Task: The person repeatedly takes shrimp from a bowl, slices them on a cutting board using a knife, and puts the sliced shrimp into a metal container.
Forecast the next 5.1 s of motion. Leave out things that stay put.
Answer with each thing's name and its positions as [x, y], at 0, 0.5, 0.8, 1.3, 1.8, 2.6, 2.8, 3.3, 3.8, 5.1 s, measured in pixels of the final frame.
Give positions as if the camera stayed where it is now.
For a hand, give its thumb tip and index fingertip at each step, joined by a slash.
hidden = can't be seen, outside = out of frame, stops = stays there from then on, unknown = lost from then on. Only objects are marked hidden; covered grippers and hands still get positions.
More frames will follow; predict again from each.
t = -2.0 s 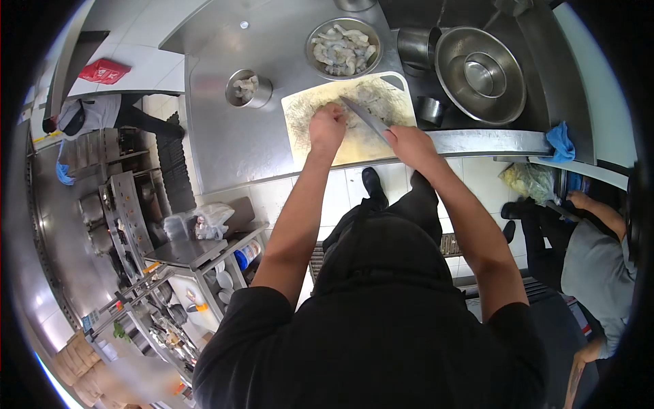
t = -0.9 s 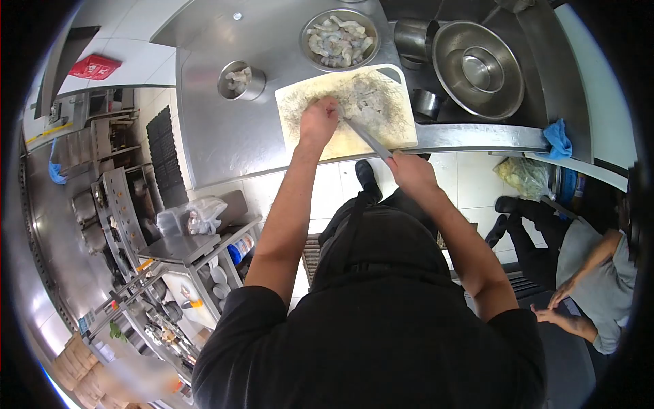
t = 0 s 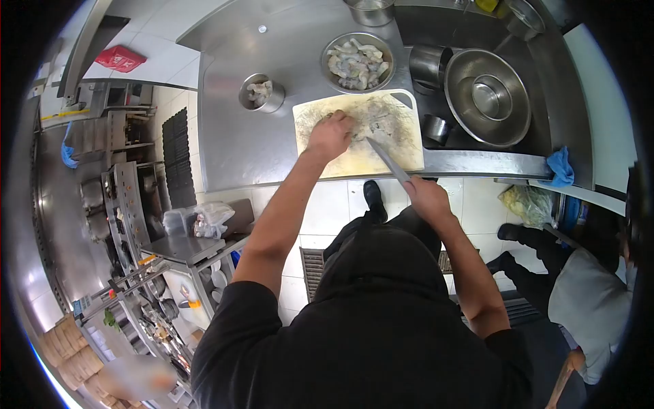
chef's knife with orange handle: [391, 164] [366, 169] [382, 162] [400, 155] [381, 153] [373, 150] [380, 147] [357, 138] [359, 149] [387, 163]
raw shrimp half: [348, 128] [261, 85] hidden hidden hidden hidden hidden hidden hidden hidden
raw peeled shrimp: hidden hidden hidden [346, 67] [338, 131] [336, 130] [337, 133] [335, 133] [337, 132] [328, 131]
left hand: [346, 135]/[352, 121] [258, 86]/[252, 82] [323, 71]/[314, 67] [347, 76]/[337, 68] [343, 139]/[338, 129] [340, 136]/[332, 133] [340, 138]/[333, 139] [335, 137]/[335, 133] [336, 139]/[332, 132] [320, 131]/[320, 123]
right hand: [406, 184]/[414, 187] [384, 185]/[391, 184] [398, 180]/[405, 180] [417, 180]/[423, 181] [395, 178]/[403, 172] [400, 171]/[401, 166] [400, 169]/[405, 168] [369, 148]/[377, 154] [370, 162]/[378, 168] [400, 184]/[409, 187]

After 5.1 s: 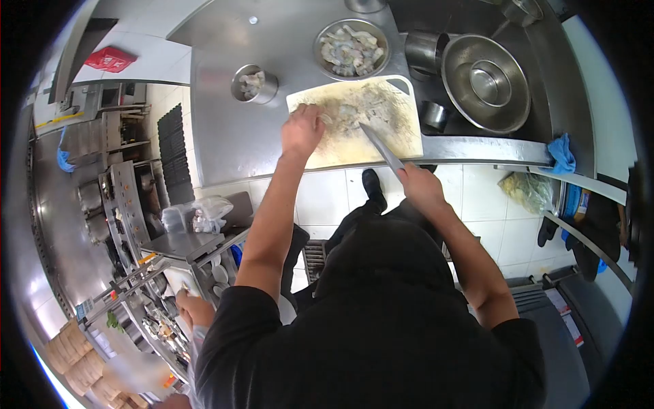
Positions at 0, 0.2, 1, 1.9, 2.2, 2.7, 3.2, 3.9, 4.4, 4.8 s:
chef's knife with orange handle: [384, 150] [385, 153] [377, 121] [376, 147] [386, 155] [390, 143] [391, 144] [404, 142] [399, 142] [371, 137]
raw peeled shrimp: [323, 120] [253, 86] hidden hidden hidden hidden hidden hidden hidden hidden
raw shrimp half: [346, 110] [346, 110] [344, 110] [345, 115] [345, 118] [319, 105] hidden hidden hidden hidden
raw peeled shrimp: hidden hidden hidden hidden hidden hidden hidden [333, 45] [344, 124] [335, 120]
left hand: [315, 119]/[314, 112] [262, 99]/[254, 88] [342, 116]/[342, 109] [345, 115]/[342, 109] [341, 121]/[342, 111] [317, 108]/[314, 101] [314, 66]/[311, 58] [338, 54]/[331, 45] [353, 131]/[343, 116] [342, 128]/[338, 120]
right hand: [399, 171]/[408, 175] [402, 175]/[411, 179] [392, 138]/[399, 142] [389, 164]/[396, 167] [402, 175]/[408, 181] [404, 165]/[412, 169] [407, 166]/[415, 170] [421, 164]/[427, 166] [416, 165]/[423, 167] [390, 162]/[396, 155]

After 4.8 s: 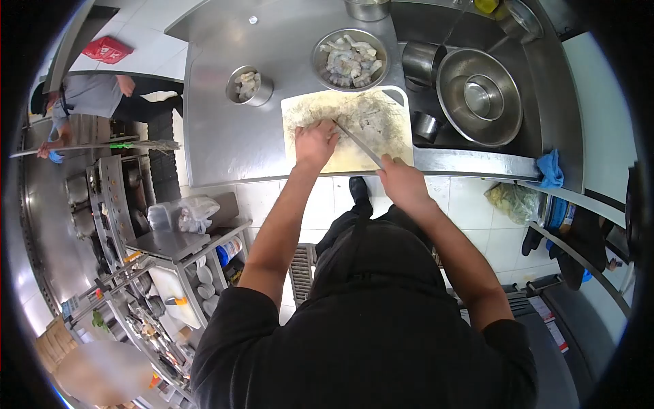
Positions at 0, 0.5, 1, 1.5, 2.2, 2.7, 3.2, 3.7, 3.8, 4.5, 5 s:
chef's knife with orange handle: [364, 147] [359, 144] [370, 142] [353, 134] [350, 146] [352, 155] [363, 178] [390, 159] [375, 164] [385, 157] [395, 156]
raw peeled shrimp: [329, 128] [330, 128] [333, 129] [331, 127] [330, 131] [330, 132] [317, 134] [327, 135] [326, 136] [246, 82] hidden
left hand: [335, 136]/[332, 128] [335, 138]/[333, 133] [333, 134]/[327, 132] [329, 133]/[328, 128] [329, 134]/[326, 132] [328, 138]/[325, 138] [316, 138]/[315, 131] [324, 139]/[326, 132] [324, 140]/[325, 134] [239, 96]/[235, 87] [347, 118]/[344, 107]
right hand: [381, 173]/[388, 166] [378, 164]/[380, 161] [390, 166]/[394, 165] [366, 148]/[372, 154] [361, 163]/[368, 168] [361, 173]/[368, 180] [374, 196]/[383, 200] [399, 184]/[407, 187] [387, 186]/[394, 189] [398, 181]/[403, 186] [407, 179]/[411, 182]

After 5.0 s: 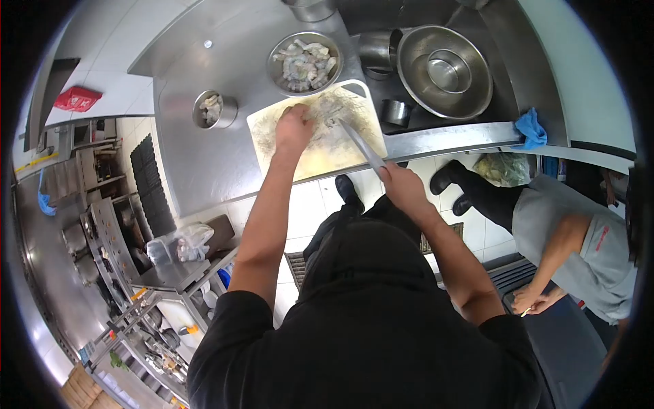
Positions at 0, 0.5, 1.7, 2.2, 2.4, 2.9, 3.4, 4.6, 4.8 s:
chef's knife with orange handle: [365, 148] [323, 117] [340, 141] [345, 136] [341, 139] [343, 143] [348, 145] [382, 138] [388, 133]
raw shrimp half: [308, 113] [307, 119] [307, 120] [309, 119] [309, 119] [311, 125] [215, 111] hidden hidden
raw peeled shrimp: hidden hidden hidden hidden hidden hidden hidden [304, 62] [290, 64]
left hand: [312, 121]/[306, 110] [308, 122]/[305, 116] [304, 124]/[306, 114] [306, 126]/[305, 118] [306, 127]/[305, 120] [304, 130]/[303, 125] [222, 117]/[218, 113] [315, 67]/[305, 64] [296, 60]/[289, 60]
right hand: [381, 169]/[387, 171] [338, 127]/[346, 132] [357, 158]/[365, 161] [360, 157]/[368, 161] [357, 158]/[365, 162] [359, 163]/[367, 168] [363, 164]/[370, 170] [402, 159]/[406, 164] [407, 153]/[411, 159]

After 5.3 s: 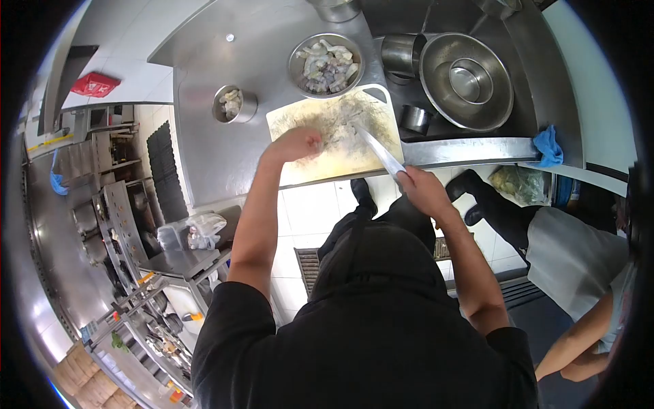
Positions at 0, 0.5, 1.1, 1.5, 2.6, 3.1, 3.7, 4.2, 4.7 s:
chef's knife with orange handle: [385, 156] [350, 161] [344, 156] [337, 149] [336, 140] [340, 155] [336, 157] [344, 170] [358, 173]
left hand: [316, 151]/[319, 141] [316, 151]/[311, 143] [315, 150]/[310, 145] [313, 149]/[309, 144] [315, 144]/[313, 139] [316, 145]/[314, 141] [314, 148]/[312, 146] [315, 150]/[310, 149] [310, 152]/[306, 146]
right hand: [400, 174]/[406, 179] [372, 184]/[379, 179] [374, 175]/[373, 169] [363, 166]/[361, 160] [351, 150]/[360, 156] [353, 168]/[361, 174] [349, 172]/[356, 177] [358, 189]/[368, 193] [373, 194]/[382, 197]

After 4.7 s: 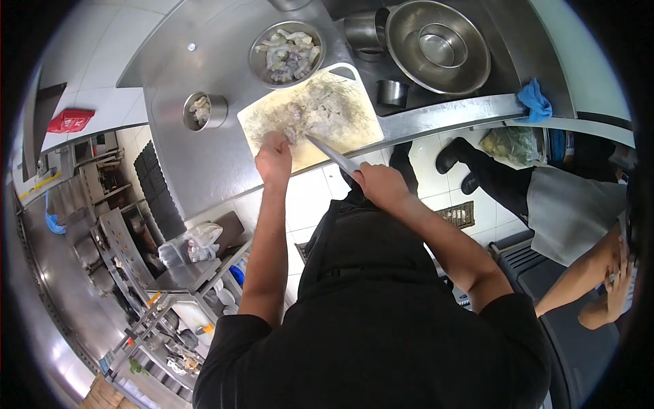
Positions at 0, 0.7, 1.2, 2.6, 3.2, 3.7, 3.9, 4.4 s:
chef's knife with orange handle: [336, 156] [339, 154] [341, 142] [326, 145] [340, 141] [332, 132] stops
raw peeled shrimp: [287, 138] [232, 136] [200, 106] hidden hidden hidden hidden hidden
left hand: [285, 143]/[280, 138] [241, 133]/[236, 130] [282, 113]/[281, 107] [288, 116]/[286, 111] [295, 119]/[289, 114] [301, 122]/[291, 109] [302, 121]/[291, 112] [301, 117]/[291, 115]
right hand: [356, 175]/[366, 176] [358, 170]/[368, 171] [359, 160]/[368, 161] [339, 164]/[348, 168] [356, 161]/[366, 162] [350, 153]/[358, 154] [347, 149]/[355, 150] [346, 149]/[354, 151]

